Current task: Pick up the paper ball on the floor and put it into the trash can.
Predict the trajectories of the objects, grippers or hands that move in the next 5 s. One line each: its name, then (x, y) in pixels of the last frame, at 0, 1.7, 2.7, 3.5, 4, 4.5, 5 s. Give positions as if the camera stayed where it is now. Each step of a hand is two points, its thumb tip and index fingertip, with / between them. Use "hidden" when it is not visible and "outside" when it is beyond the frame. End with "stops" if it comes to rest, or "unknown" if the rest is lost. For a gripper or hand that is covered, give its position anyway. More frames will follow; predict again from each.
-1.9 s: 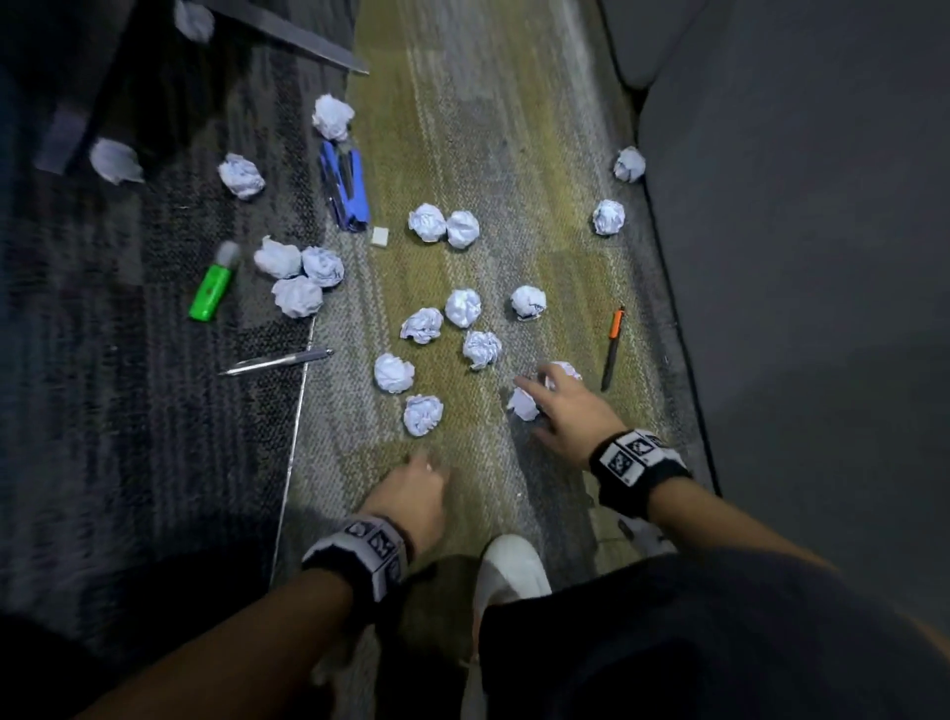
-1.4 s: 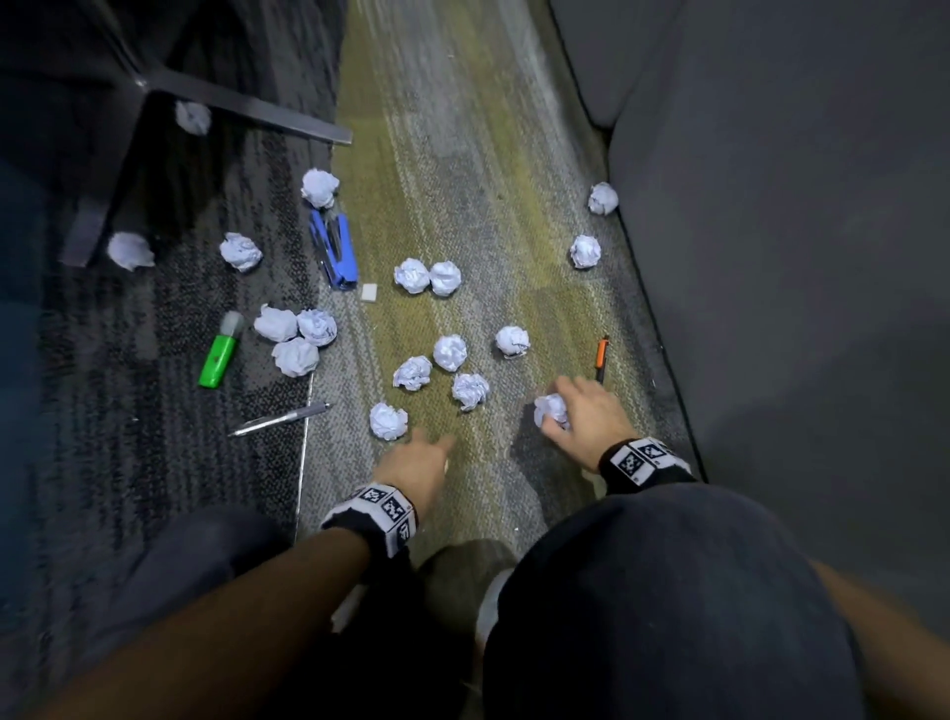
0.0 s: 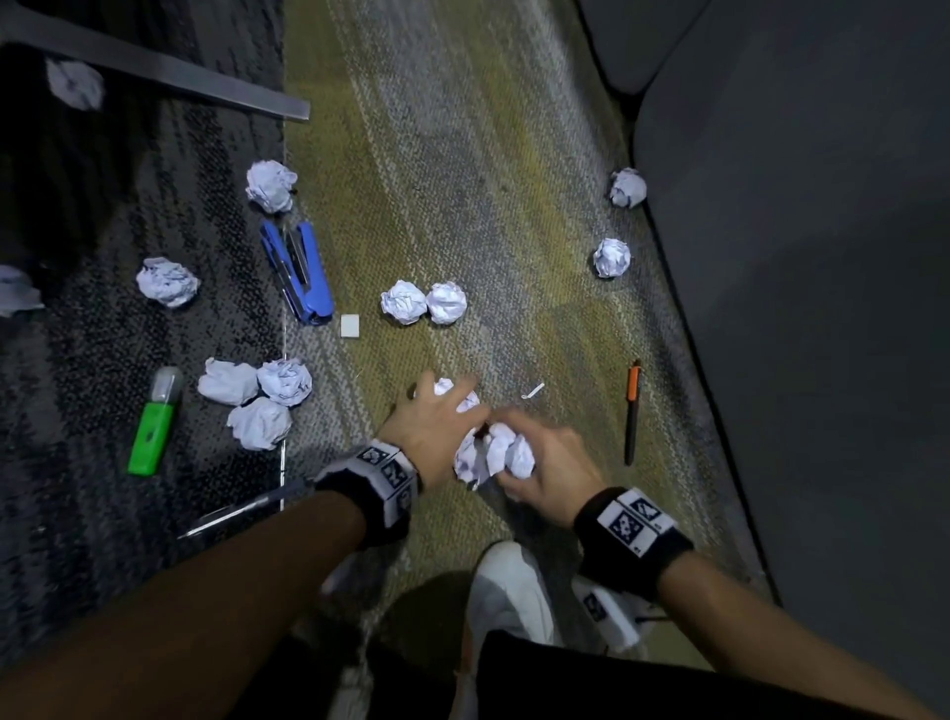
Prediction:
crumpled paper ball: (227, 382) (227, 382) (227, 382) (227, 382) (227, 382) (227, 382) (193, 368)
crumpled paper ball: (283, 380) (283, 380) (283, 380) (283, 380) (283, 380) (283, 380) (341, 346)
crumpled paper ball: (258, 423) (258, 423) (258, 423) (258, 423) (258, 423) (261, 410) (229, 423)

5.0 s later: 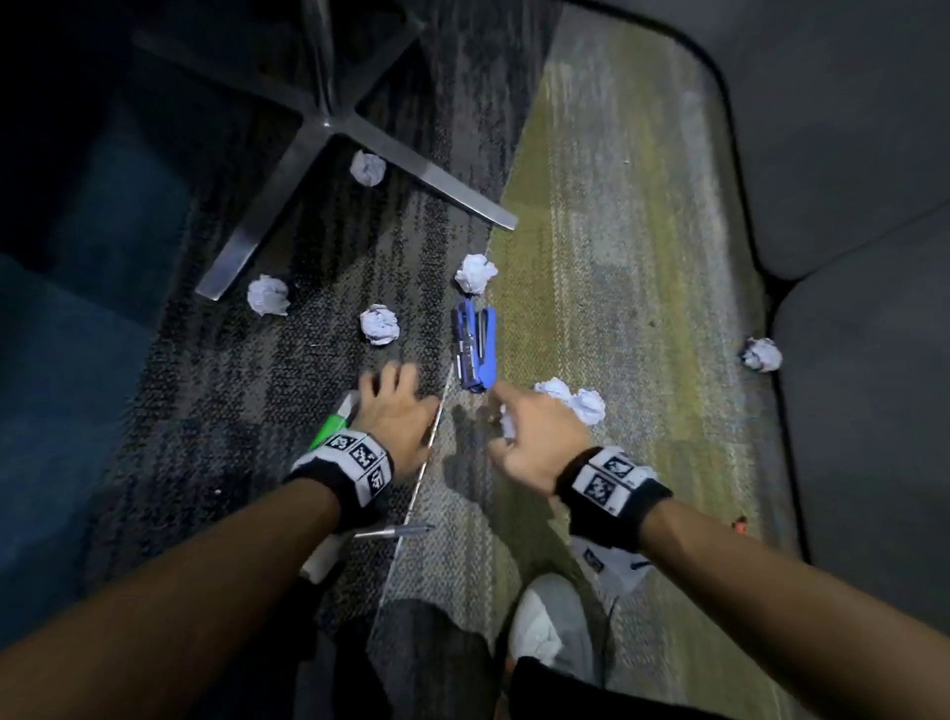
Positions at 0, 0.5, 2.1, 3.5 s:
crumpled paper ball: (554, 392) (554, 392) (572, 389) outside
crumpled paper ball: (588, 405) (597, 405) (589, 404) outside
crumpled paper ball: (385, 402) (371, 382) hidden hidden
crumpled paper ball: (508, 423) (617, 424) hidden hidden
crumpled paper ball: (391, 456) (366, 461) hidden hidden
crumpled paper ball: (380, 324) (380, 324) (295, 327) hidden
left hand: (426, 452)/(420, 414) (379, 406)/(393, 393) (310, 344)/(294, 337) unknown
right hand: (490, 443)/(490, 412) (593, 428)/(604, 413) (563, 399)/(575, 384) outside

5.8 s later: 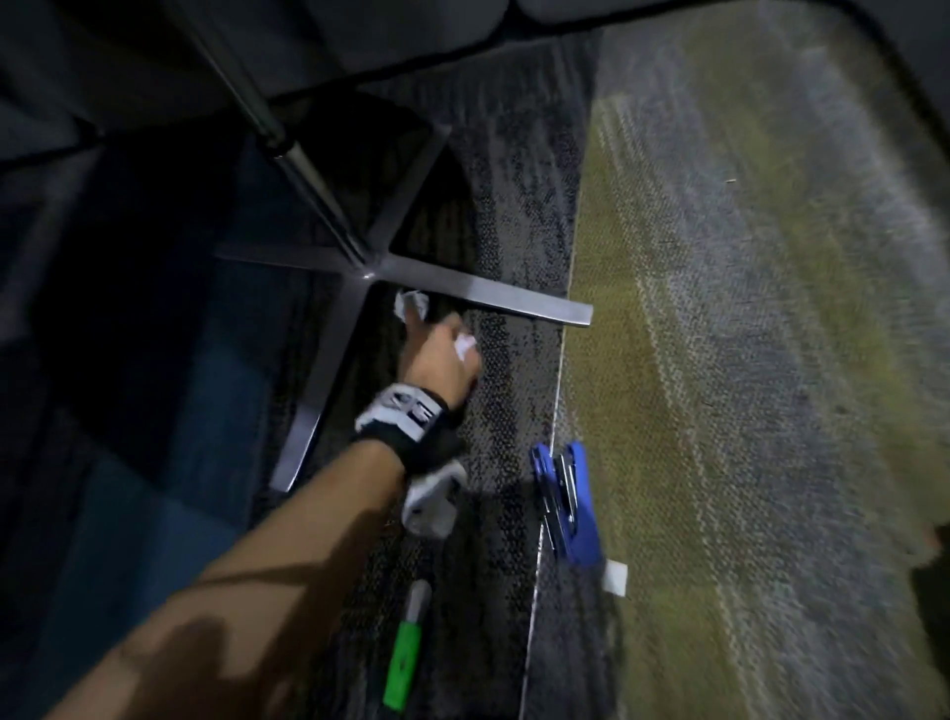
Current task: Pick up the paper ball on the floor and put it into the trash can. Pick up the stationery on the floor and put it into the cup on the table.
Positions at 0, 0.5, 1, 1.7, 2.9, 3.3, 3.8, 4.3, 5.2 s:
green highlighter: (405, 649) (405, 649) (405, 649) (405, 649) (405, 649) (405, 649) (409, 639) (479, 683) (454, 577)
silver pen: outside outside outside outside outside outside outside outside (501, 699)
blue stapler: (566, 502) (566, 502) (566, 502) (566, 502) (566, 502) (566, 502) (566, 502) (560, 509) (601, 557)
small white eraser: (615, 578) (615, 578) (615, 578) (615, 578) (615, 578) (615, 578) (615, 578) (615, 578) (718, 635)

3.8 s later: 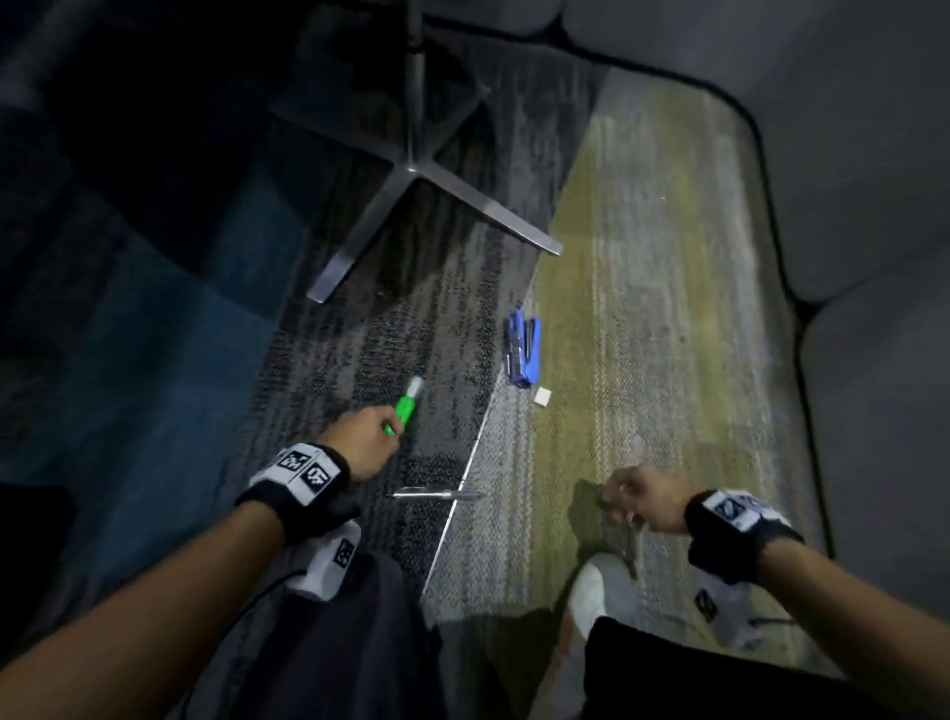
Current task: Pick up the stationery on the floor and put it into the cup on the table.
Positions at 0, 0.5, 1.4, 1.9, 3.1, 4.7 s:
green highlighter: (404, 407) (449, 435) (454, 366) (499, 408) (525, 442) hidden
silver pen: (436, 494) (436, 494) (493, 396) (543, 432) (561, 474) hidden
blue stapler: (522, 349) (522, 345) (539, 375) (656, 441) (742, 557) hidden
orange and black pen: (758, 543) (758, 543) (758, 543) (758, 543) (737, 519) hidden
small white eraser: (542, 396) (542, 396) (596, 417) (630, 430) hidden hidden
left hand: (393, 440)/(400, 441) (442, 461)/(439, 437) (490, 399)/(473, 388) (538, 434)/(526, 427) (558, 474)/(549, 464) unknown
right hand: (616, 494)/(611, 504) (509, 358)/(533, 356) (537, 397)/(564, 381) (627, 429)/(624, 427) (706, 565)/(714, 560) unknown

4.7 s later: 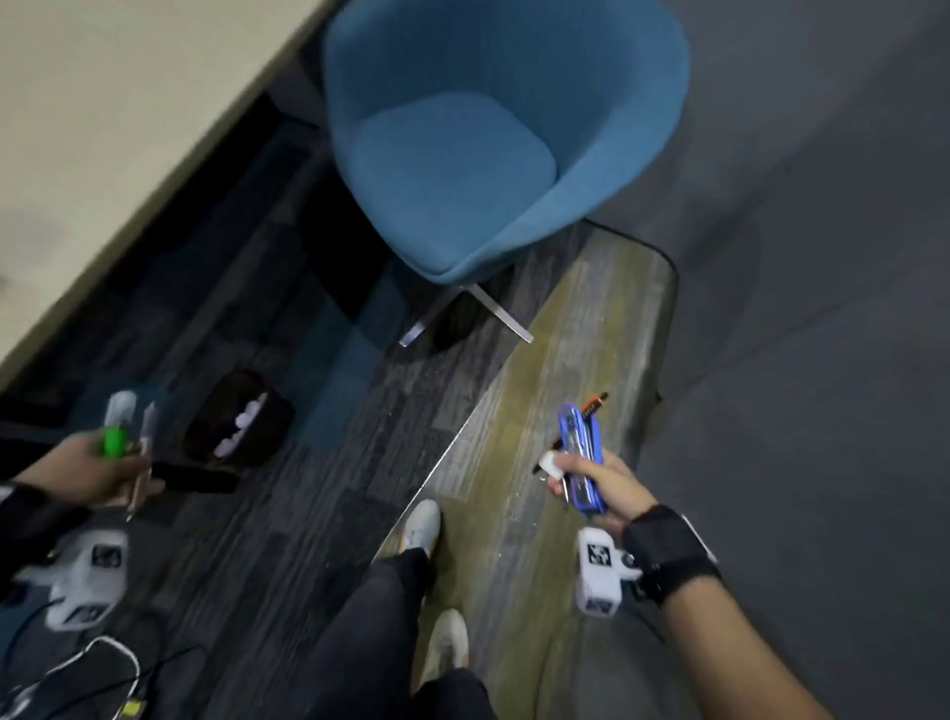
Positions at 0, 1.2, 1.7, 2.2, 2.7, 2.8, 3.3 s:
green highlighter: (116, 428) outside outside outside stops
silver pen: (142, 457) outside outside outside stops
blue stapler: (580, 457) outside outside outside outside outside outside
orange and black pen: (588, 411) outside outside outside outside stops
small white eraser: (551, 465) outside outside outside outside hidden hidden
left hand: (136, 458)/(132, 455) outside outside outside outside outside outside
right hand: (553, 459)/(558, 450) outside outside outside outside outside outside

